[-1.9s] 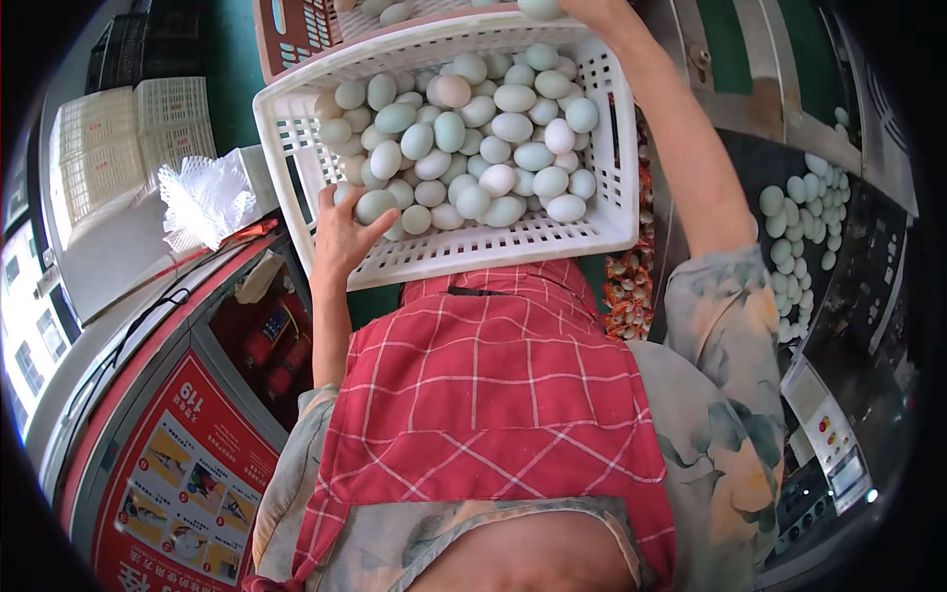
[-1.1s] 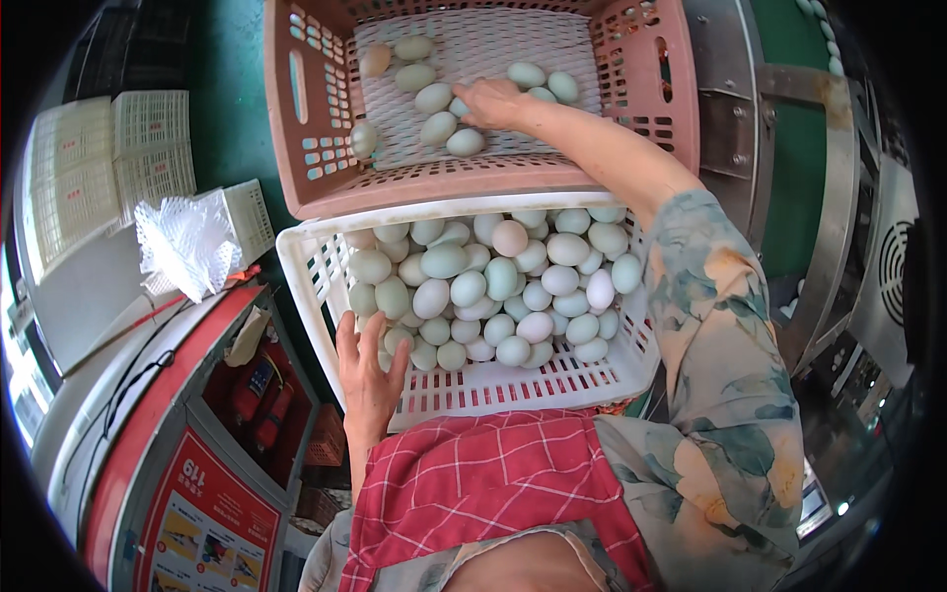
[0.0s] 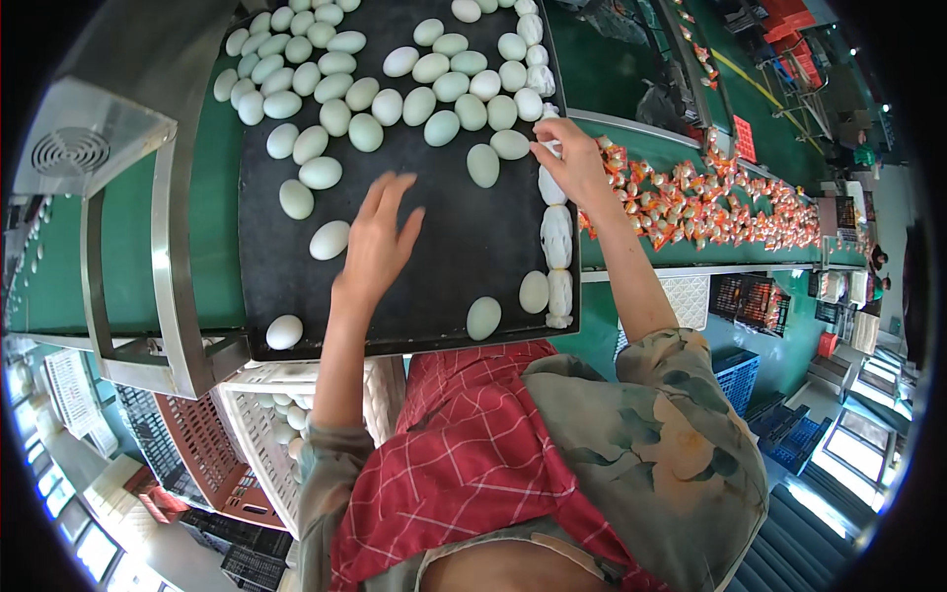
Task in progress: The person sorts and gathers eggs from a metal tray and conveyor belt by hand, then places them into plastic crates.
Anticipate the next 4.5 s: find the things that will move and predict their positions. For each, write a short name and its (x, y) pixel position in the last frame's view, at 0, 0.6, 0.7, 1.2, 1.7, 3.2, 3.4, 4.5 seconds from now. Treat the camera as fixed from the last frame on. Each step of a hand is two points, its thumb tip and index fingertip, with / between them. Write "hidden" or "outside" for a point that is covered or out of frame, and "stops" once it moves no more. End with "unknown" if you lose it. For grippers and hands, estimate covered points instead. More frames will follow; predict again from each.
bunch of three pale green eggs: (416, 114) (428, 102) (424, 105) (432, 151) (402, 174) (238, 482) (233, 513) hidden
bunch of green and white eggs: (512, 121) (516, 108) (511, 109) (493, 121) (482, 153) (229, 442) (225, 500) hidden
left hand: (414, 211)/(407, 177) (472, 124)/(457, 93) (472, 129)/(456, 92) (459, 183)/(452, 140) (442, 200)/(408, 164) (241, 511)/(247, 459) (232, 523)/(230, 488) (246, 438)/(237, 430)
right hand: (536, 147)/(539, 131) (505, 136)/(503, 91) (498, 141)/(497, 90) (477, 150)/(476, 104) (461, 168)/(472, 129) (231, 383)/(238, 402) (225, 501)/(229, 486) (233, 485)/(229, 473)

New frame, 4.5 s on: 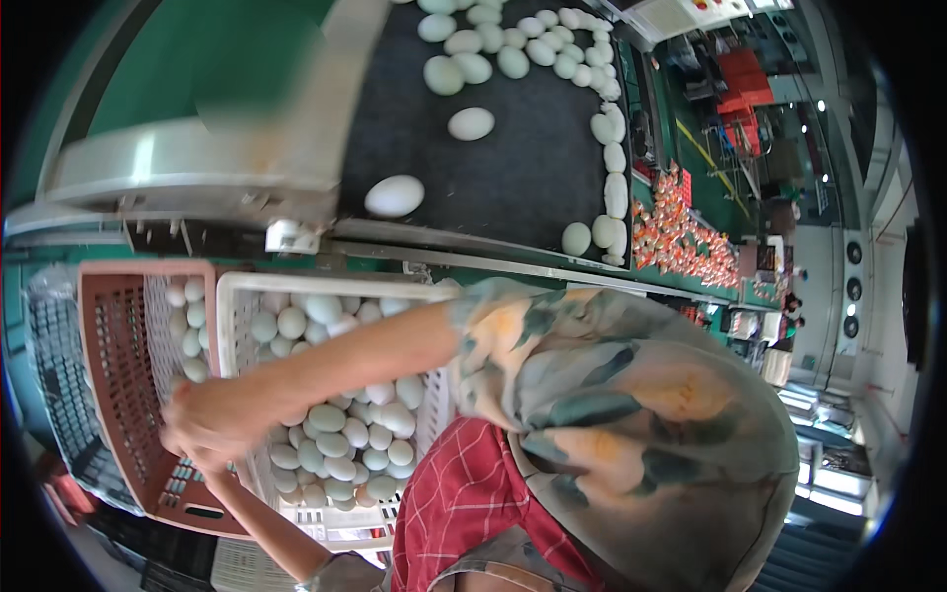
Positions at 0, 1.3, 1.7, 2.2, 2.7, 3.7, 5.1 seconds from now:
bunch of three pale eggs: hidden (503, 65) (484, 59) (485, 52) (490, 71) (308, 434) hidden
bunch of green and white eggs: hidden (566, 58) (565, 65) (537, 68) (541, 76) (406, 359) hidden
left hand: (208, 404)/(195, 391) (510, 88)/(517, 62) (497, 86)/(501, 59) (504, 75)/(499, 33) (510, 95)/(498, 67) (255, 481)/(268, 385) (189, 411)/(175, 416)
right hand: (208, 469)/(196, 451) (563, 68)/(552, 61) (558, 76)/(563, 60) (528, 91)/(531, 66) (533, 99)/(536, 71) (455, 355)/(362, 356) (270, 468)/(243, 459)

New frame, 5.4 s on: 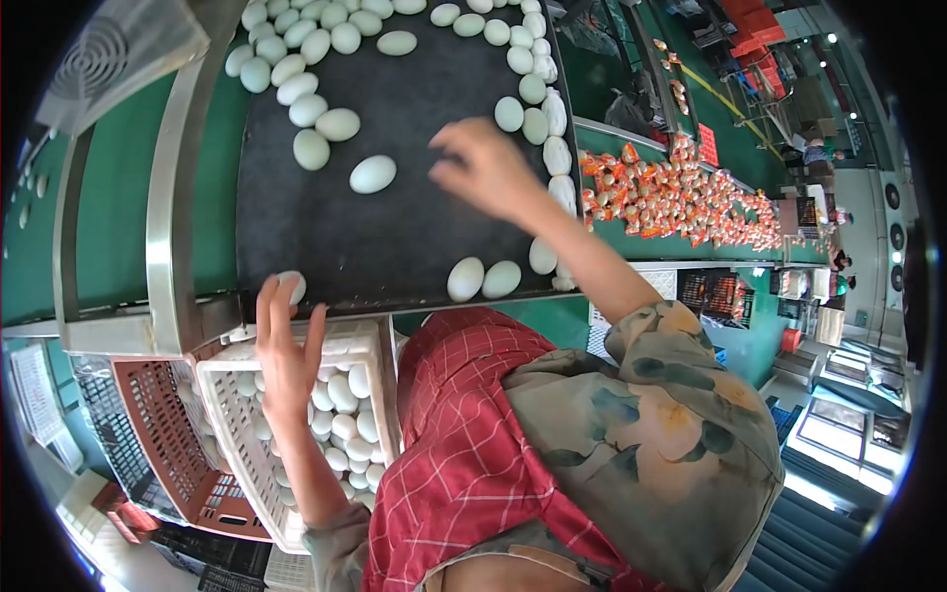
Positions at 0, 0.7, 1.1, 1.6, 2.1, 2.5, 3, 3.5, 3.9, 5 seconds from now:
bunch of three pale green eggs: (318, 127) (328, 110) (319, 124) (206, 500) (202, 507) (201, 432) (163, 449) hidden hidden hidden
bunch of three blue-green eggs: (524, 111) (517, 111) (527, 104) (219, 497) (182, 364) (175, 356) hidden hidden hidden hidden
left hand: (315, 308)/(293, 275) (364, 135)/(335, 110) (310, 104)/(328, 111) (210, 524)/(204, 454) (197, 511)/(199, 474) (208, 413)/(200, 414) (175, 434)/(158, 437) (147, 448)/(135, 457) (310, 369)/(303, 359) (338, 45)/(288, 30)
right hand: (439, 180)/(441, 153) (503, 156)/(497, 122) (520, 115)/(503, 102) (252, 461)/(240, 433) (193, 365)/(184, 343) (198, 354)/(182, 338) (176, 399)/(169, 385) (304, 457)/(276, 443) (458, 55)/(482, 28) (365, 35)/outside

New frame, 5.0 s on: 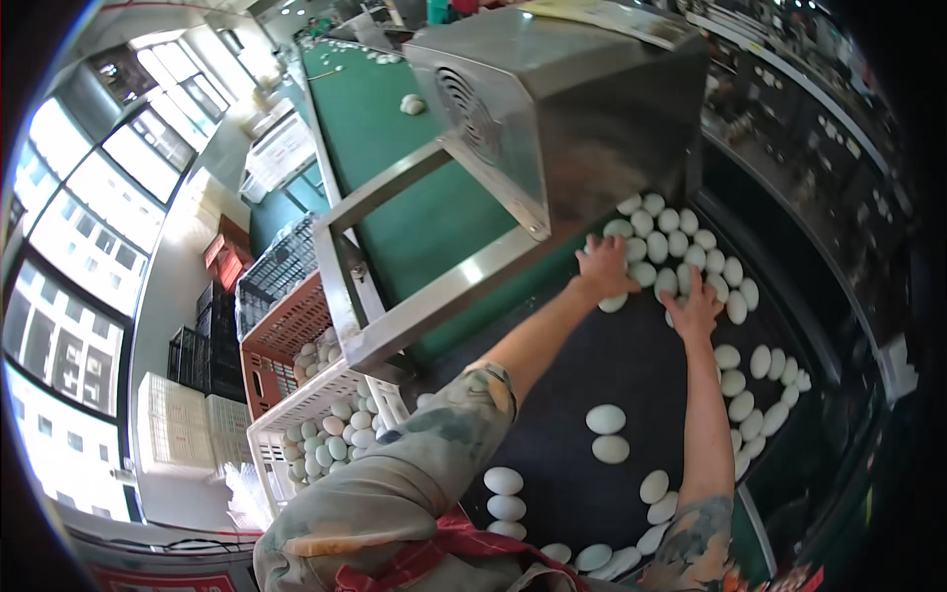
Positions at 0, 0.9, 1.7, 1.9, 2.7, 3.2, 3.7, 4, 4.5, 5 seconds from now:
bunch of three pale green eggs: (610, 284) (594, 284) (587, 345) (525, 418) (281, 376) (310, 362) hidden hidden hidden hidden
bunch of three pale green eggs: (685, 302) (657, 323) (687, 342) (677, 379) (313, 349) (350, 341) hidden hidden hidden hidden
bunch of three whitish-blue eggs: (506, 506) (506, 506) (506, 506) (506, 506) (506, 506) (506, 506) (506, 506) (506, 506) (506, 506) (509, 487)
bunch of three blue-green eggs: hidden hidden hidden hidden hidden hidden hidden (602, 536) (602, 536) (597, 489)
left hand: (638, 290)/(619, 238) (610, 293)/(608, 257) (616, 353)/(606, 327) (539, 418)/(557, 408) (286, 372)/(286, 366) (320, 370)/(315, 355) (329, 374)/(331, 353) (353, 370)/(365, 359) (327, 370)/(329, 357) (508, 527)/(532, 517)
right hand: (663, 298)/(693, 268) (637, 357)/(654, 330) (672, 331)/(687, 319) (704, 375)/(677, 357) (301, 359)/(317, 342) (346, 361)/(352, 344) (283, 375)/(286, 361) (319, 467)/(324, 454) (582, 566)/(603, 535) (575, 499)/(581, 484)

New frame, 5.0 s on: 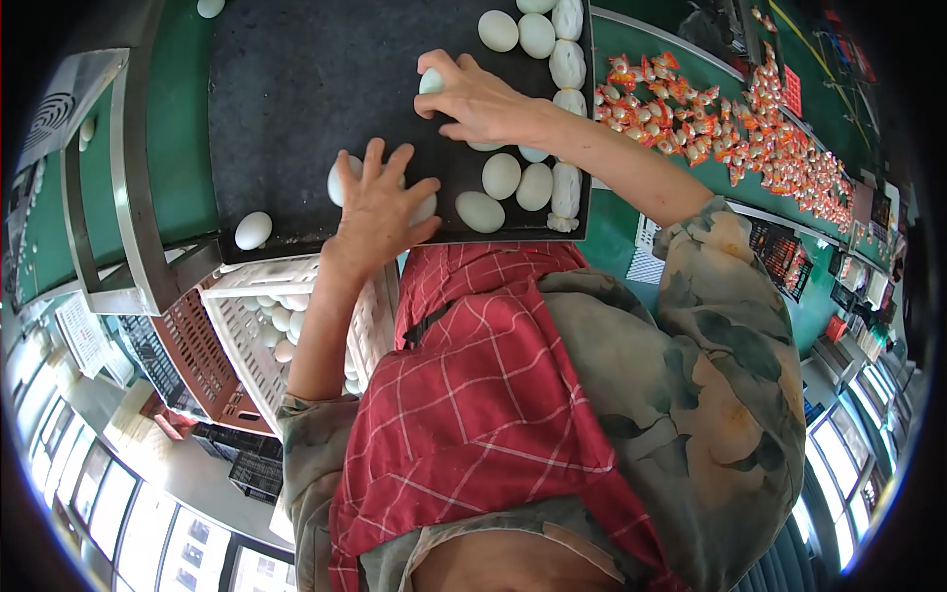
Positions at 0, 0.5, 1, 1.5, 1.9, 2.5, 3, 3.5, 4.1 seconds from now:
bunch of three whitish-blue eggs: (382, 192) (299, 165) (310, 151) (346, 219) (311, 269) (237, 403) (275, 360) hidden hidden
bunch of three blue-green eggs: (451, 101) (480, 140) (471, 159) (471, 154) (465, 129) (253, 354) (233, 303) hidden hidden
left hand: (431, 218)/(433, 186) (334, 178)/(313, 147) (343, 162)/(316, 139) (295, 236)/(345, 194) (260, 302)/(299, 248) (224, 412)/(229, 388) (289, 364)/(280, 357) (290, 360)/(267, 344) (299, 232)/(289, 210)
right hand: (450, 131)/(431, 113) (491, 187)/(467, 144) (503, 195)/(481, 169) (485, 182)/(464, 154) (482, 168)/(464, 138) (235, 384)/(268, 352) (240, 322)/(239, 290) (254, 298)/(245, 280) (410, 88)/(405, 65)

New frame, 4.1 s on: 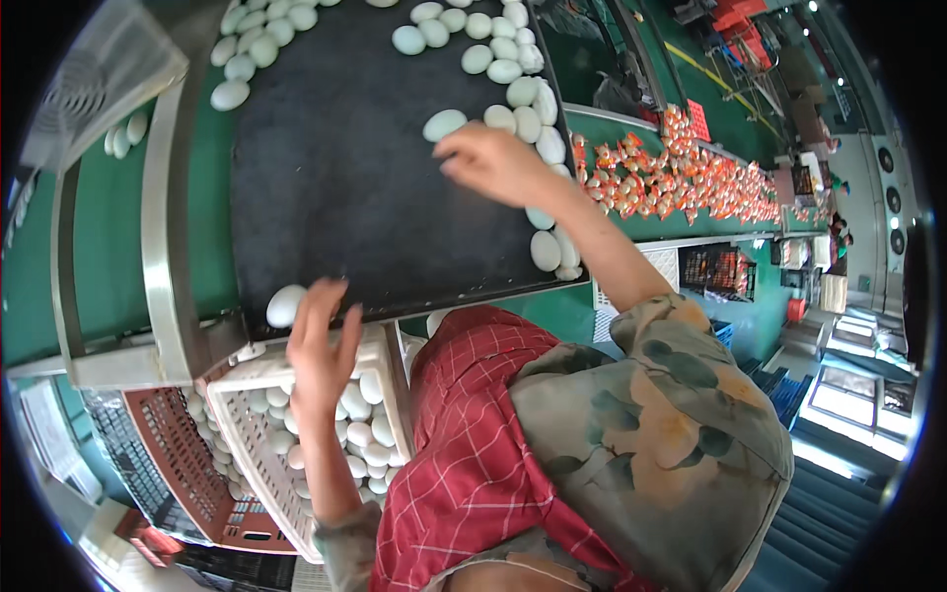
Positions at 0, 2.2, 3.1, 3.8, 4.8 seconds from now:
bunch of beige and pale eggs: hidden (245, 533) (241, 481) hidden hidden
bunch of green and white eggs: hidden (248, 488) (191, 405) hidden hidden
left hand: (345, 311)/(339, 286) (234, 534)/(230, 510) (252, 474)/(230, 480) (308, 322)/(290, 289) (536, 261)/(537, 217)
right hand: (449, 174)/(441, 156) (250, 505)/(235, 482) (214, 424)/(190, 418) (531, 266)/(508, 228) (477, 117)/(475, 100)

